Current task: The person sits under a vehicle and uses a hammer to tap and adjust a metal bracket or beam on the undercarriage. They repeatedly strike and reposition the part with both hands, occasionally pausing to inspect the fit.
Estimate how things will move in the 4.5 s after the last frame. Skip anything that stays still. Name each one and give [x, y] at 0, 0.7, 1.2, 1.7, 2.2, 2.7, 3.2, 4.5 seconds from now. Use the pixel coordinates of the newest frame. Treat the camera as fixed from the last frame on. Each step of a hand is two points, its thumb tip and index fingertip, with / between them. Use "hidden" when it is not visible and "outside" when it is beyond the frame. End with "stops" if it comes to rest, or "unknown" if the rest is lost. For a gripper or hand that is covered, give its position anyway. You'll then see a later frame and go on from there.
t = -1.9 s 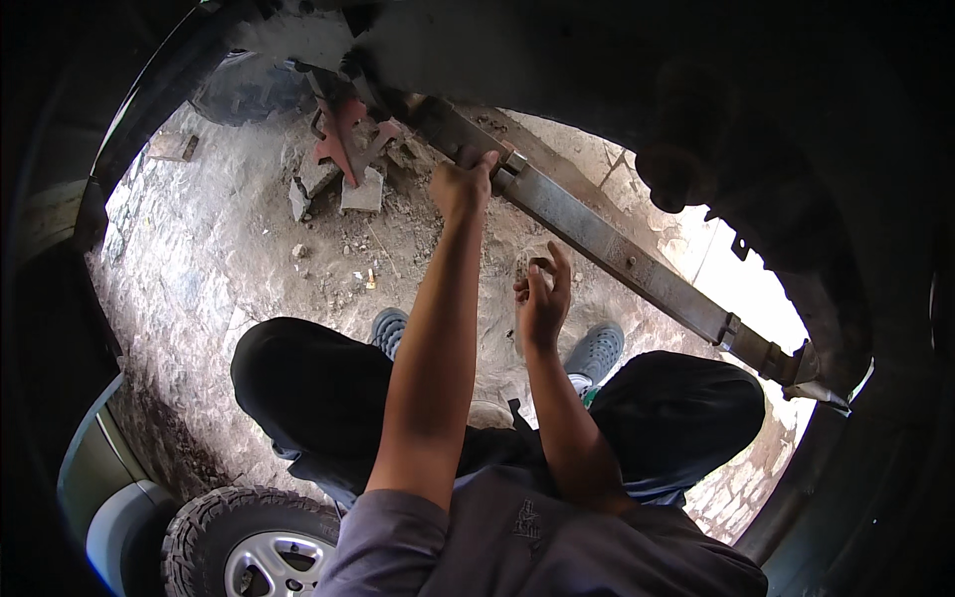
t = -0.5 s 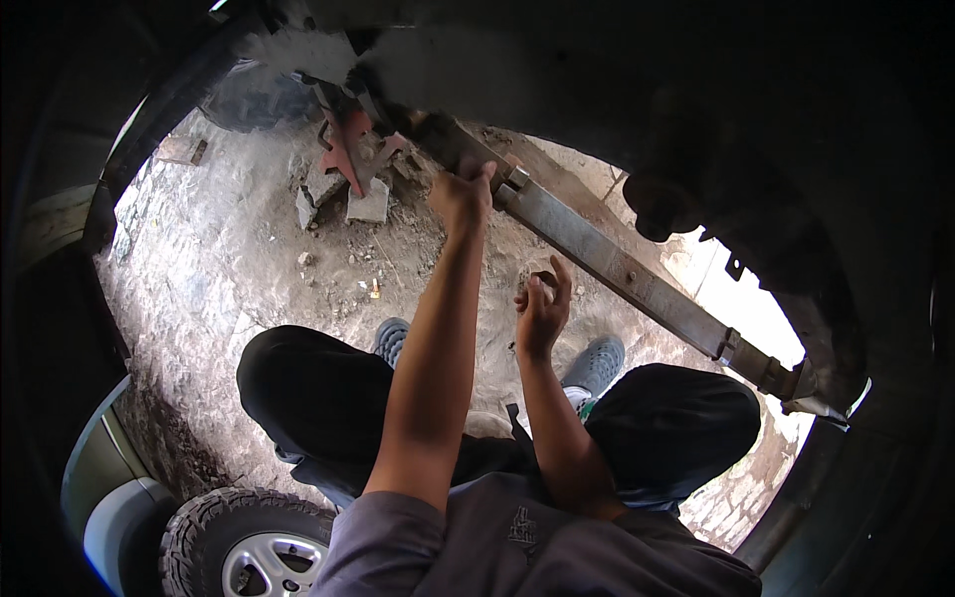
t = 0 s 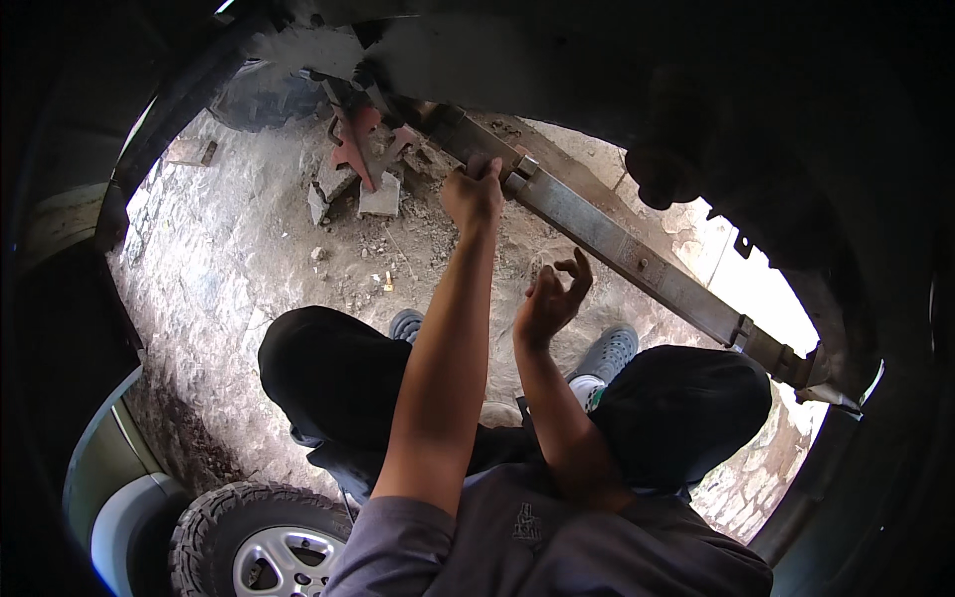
right hand: [544, 269]/[572, 250] [519, 285]/[549, 257] [515, 291]/[539, 262] [507, 289]/[530, 258] [510, 288]/[534, 256] [503, 289]/[521, 260] [499, 286]/[513, 258] [489, 289]/[498, 265]

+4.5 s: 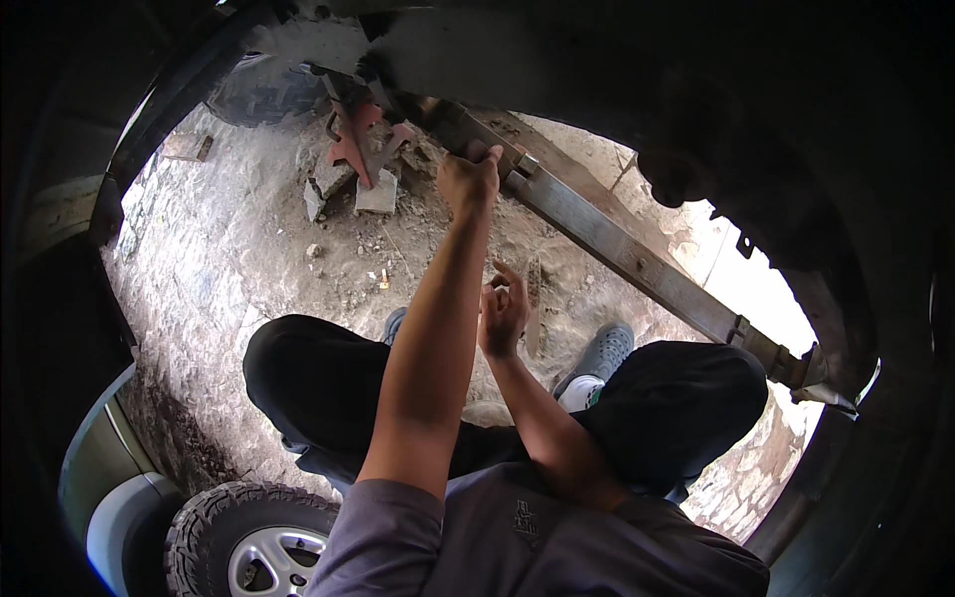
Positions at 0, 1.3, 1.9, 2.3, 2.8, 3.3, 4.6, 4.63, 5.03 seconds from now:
small dark reddish-brown sandpaper piece: [476, 151] [483, 156] [476, 153] [478, 150] [480, 156] [465, 158] [470, 167] [469, 169] [469, 159]
left hand: [500, 153]/[472, 163] [502, 156]/[455, 156] [495, 156]/[459, 155] [505, 155]/[472, 158] [503, 155]/[469, 160] [488, 152]/[451, 160] stops
right hand: [487, 288]/[497, 264] [491, 286]/[500, 278] [486, 287]/[491, 286] [496, 287]/[497, 289] [497, 288]/[491, 290] [512, 284]/[504, 283] [506, 296]/[504, 286] stops

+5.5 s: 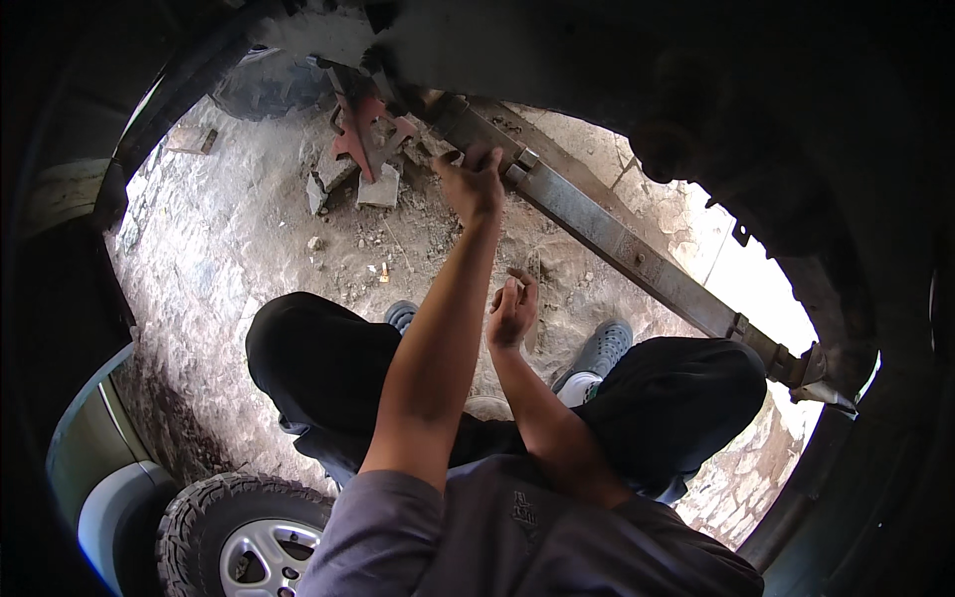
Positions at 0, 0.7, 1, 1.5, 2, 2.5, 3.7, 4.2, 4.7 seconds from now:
small dark reddish-brown sandpaper piece: [476, 155] [479, 204] [493, 179] [488, 151] [486, 153] [486, 140] [494, 155] [492, 149] [502, 156]
left hand: [483, 153]/[445, 163] [470, 215]/[471, 211] [476, 186]/[485, 192] [446, 161]/[425, 158] [446, 143]/[437, 159] [444, 165]/[447, 135] [427, 155]/[441, 115] [426, 171]/[439, 120] [430, 168]/[439, 119]
right hand: [504, 279]/[501, 271] [474, 244]/[487, 210] [489, 196]/[499, 164] [489, 172]/[492, 145] [495, 169]/[494, 140] [495, 163]/[498, 139] [500, 162]/[500, 142] [500, 164]/[501, 149] [506, 161]/[508, 152]

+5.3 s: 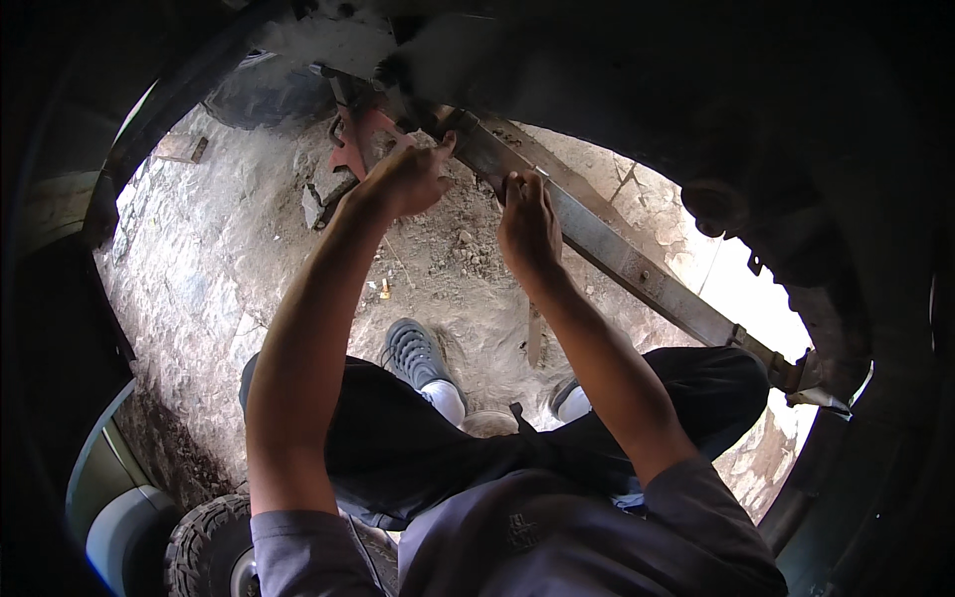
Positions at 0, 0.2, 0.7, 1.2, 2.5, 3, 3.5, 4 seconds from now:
small dark reddish-brown sandpaper piece: [504, 187] [507, 165] [497, 188] [498, 160] [482, 157] [468, 157] [493, 182] [486, 177]
left hand: [443, 185]/[446, 134] [446, 184]/[448, 133] [440, 171]/[444, 134] [439, 162]/[447, 131] [456, 151]/[451, 136] [457, 146]/[446, 139] [453, 151]/[450, 132] [445, 153]/[446, 135]
right hand: [512, 194]/[515, 173] [519, 178]/[524, 164] [512, 194]/[513, 168] [512, 183]/[512, 152] [500, 175]/[479, 149] [491, 170]/[475, 152] [512, 189]/[493, 168] [505, 186]/[479, 163]

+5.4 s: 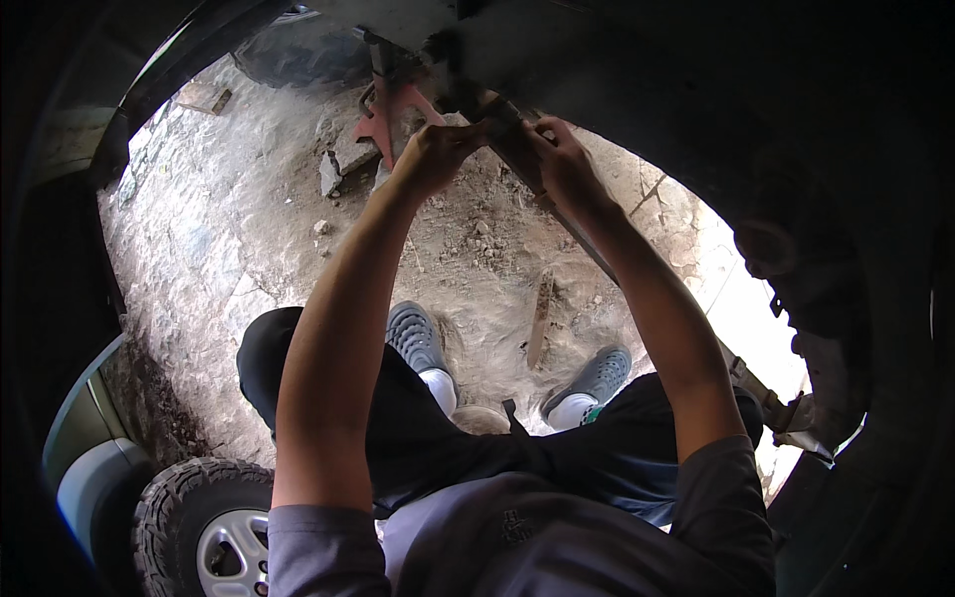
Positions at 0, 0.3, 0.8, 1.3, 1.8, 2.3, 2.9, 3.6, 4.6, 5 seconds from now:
small dark reddish-brown sandpaper piece: [525, 143] [518, 145] [523, 151] [515, 166] [528, 140] [527, 173] [532, 155] [533, 144] [537, 161] [533, 157]
left hand: [483, 139]/[486, 126] [485, 138]/[491, 125] [481, 142]/[484, 122] [480, 140]/[483, 119] [479, 150]/[485, 124] [477, 158]/[485, 121] [482, 163]/[491, 119] [461, 164]/[486, 121] [473, 161]/[490, 121] [473, 157]/[490, 118]
right hand: [527, 153]/[520, 132] [523, 139]/[527, 127] [532, 179]/[524, 150] [521, 161]/[522, 155] [534, 143]/[531, 140] [536, 175]/[535, 161] [538, 168]/[535, 157] [536, 158]/[533, 144] [546, 174]/[544, 163] [551, 166]/[548, 158]

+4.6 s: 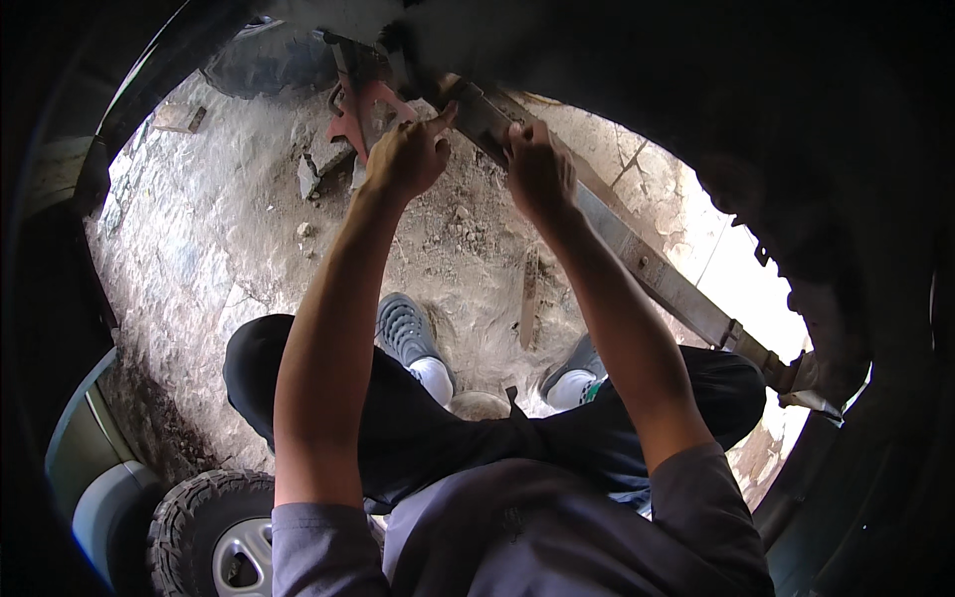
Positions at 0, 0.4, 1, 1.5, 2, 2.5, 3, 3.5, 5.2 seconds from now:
small dark reddish-brown sandpaper piece: [504, 140] [500, 136] [498, 156] [505, 141] [493, 150] [502, 138] [495, 166] [501, 132] [501, 189]
left hand: [440, 147]/[454, 106] [440, 143]/[454, 103] [430, 151]/[450, 105] [431, 150]/[454, 107] [427, 148]/[450, 106] [430, 148]/[452, 107] [430, 142]/[451, 105] [433, 143]/[454, 108] [473, 167]/[445, 154]
right hand: [515, 152]/[512, 142] [519, 143]/[515, 136] [508, 151]/[507, 155] [519, 139]/[520, 141] [515, 152]/[516, 152] [522, 146]/[518, 145] [503, 163]/[505, 157] [518, 140]/[516, 136] [504, 205]/[498, 178]

